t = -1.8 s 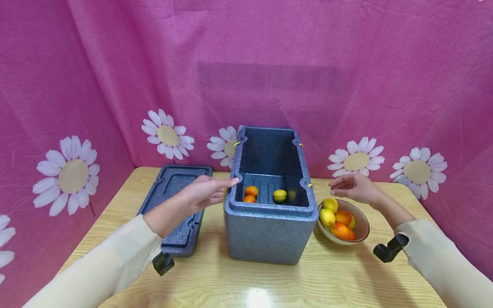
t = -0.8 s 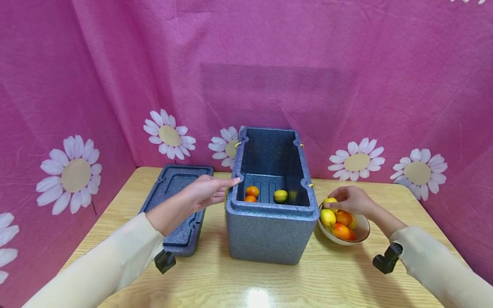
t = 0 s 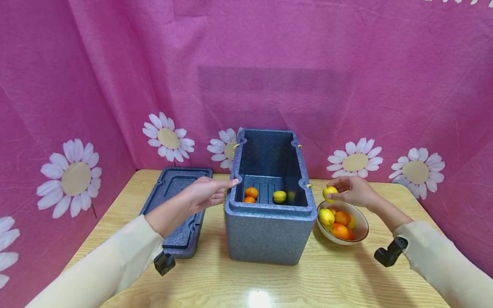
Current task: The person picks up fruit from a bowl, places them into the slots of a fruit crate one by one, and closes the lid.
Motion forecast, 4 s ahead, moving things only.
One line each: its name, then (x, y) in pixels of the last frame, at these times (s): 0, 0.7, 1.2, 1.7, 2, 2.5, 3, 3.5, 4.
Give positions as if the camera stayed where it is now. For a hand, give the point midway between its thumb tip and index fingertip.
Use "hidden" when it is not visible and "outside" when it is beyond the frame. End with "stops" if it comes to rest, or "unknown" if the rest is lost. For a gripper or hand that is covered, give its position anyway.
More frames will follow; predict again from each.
yellow lemon: (330, 193) (323, 181) (320, 171) (319, 165) (319, 161) (315, 152) (307, 145) (298, 140) (285, 136)
right hand: (326, 191) (320, 179) (317, 169) (316, 164) (317, 160) (313, 151) (305, 143) (297, 138) (284, 134)

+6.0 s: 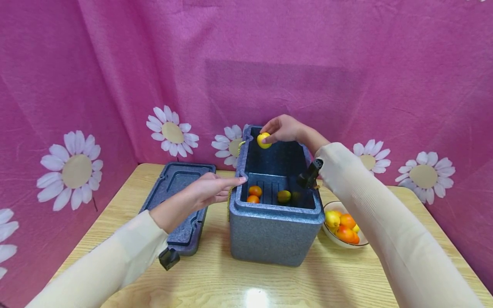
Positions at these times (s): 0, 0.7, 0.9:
yellow lemon: (264, 140) (263, 176) (263, 176)

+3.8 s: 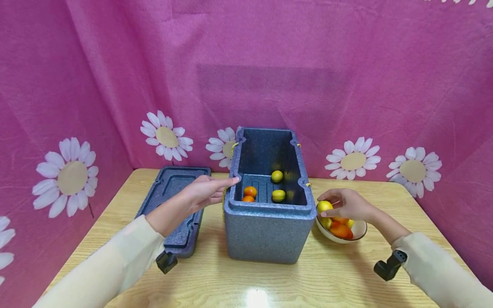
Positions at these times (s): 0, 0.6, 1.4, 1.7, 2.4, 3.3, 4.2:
yellow lemon: (325, 209) (325, 195) (322, 176) (319, 172) (310, 157) (293, 143) (269, 133)
right hand: (320, 205) (321, 193) (317, 176) (316, 171) (306, 157) (290, 143) (268, 135)

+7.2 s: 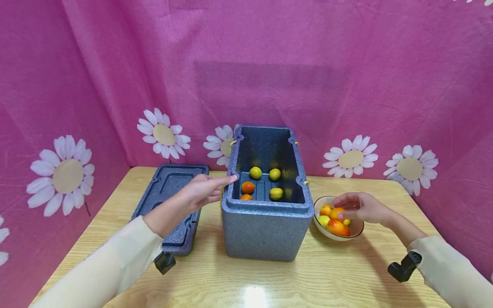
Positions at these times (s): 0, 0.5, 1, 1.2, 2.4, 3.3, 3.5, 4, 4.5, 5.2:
orange tangerine: (337, 215) (338, 215) (338, 214) (340, 212) (330, 199) (323, 179) (323, 175) (321, 166) (313, 158) (299, 151)
right hand: (335, 208) (334, 211) (335, 211) (336, 209) (328, 196) (321, 178) (321, 174) (319, 165) (311, 156) (298, 149)

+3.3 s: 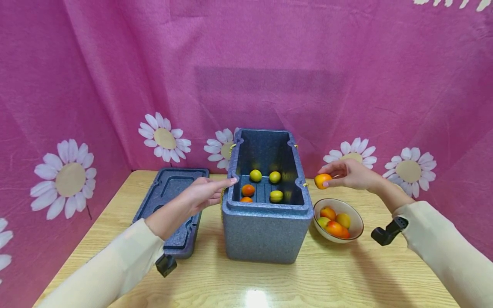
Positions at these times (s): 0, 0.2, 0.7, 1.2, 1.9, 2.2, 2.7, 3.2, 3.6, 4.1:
orange tangerine: (323, 181) (323, 177) (320, 168) (312, 160) (298, 153) (290, 150) (275, 143) (262, 140) (256, 141) (260, 151)
right hand: (321, 180) (320, 176) (318, 167) (310, 158) (297, 151) (289, 147) (274, 142) (263, 139) (257, 140) (261, 145)

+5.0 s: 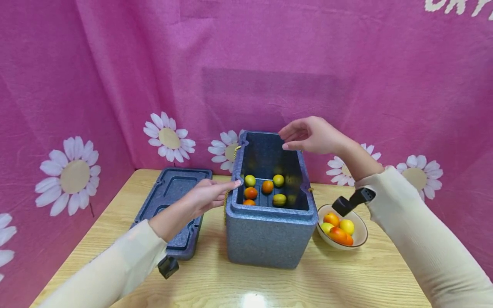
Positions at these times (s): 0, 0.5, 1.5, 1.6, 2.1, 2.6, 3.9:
reddish-orange tangerine: (337, 235) (337, 235) (337, 235) (338, 234) (337, 234) (336, 230) (327, 209)

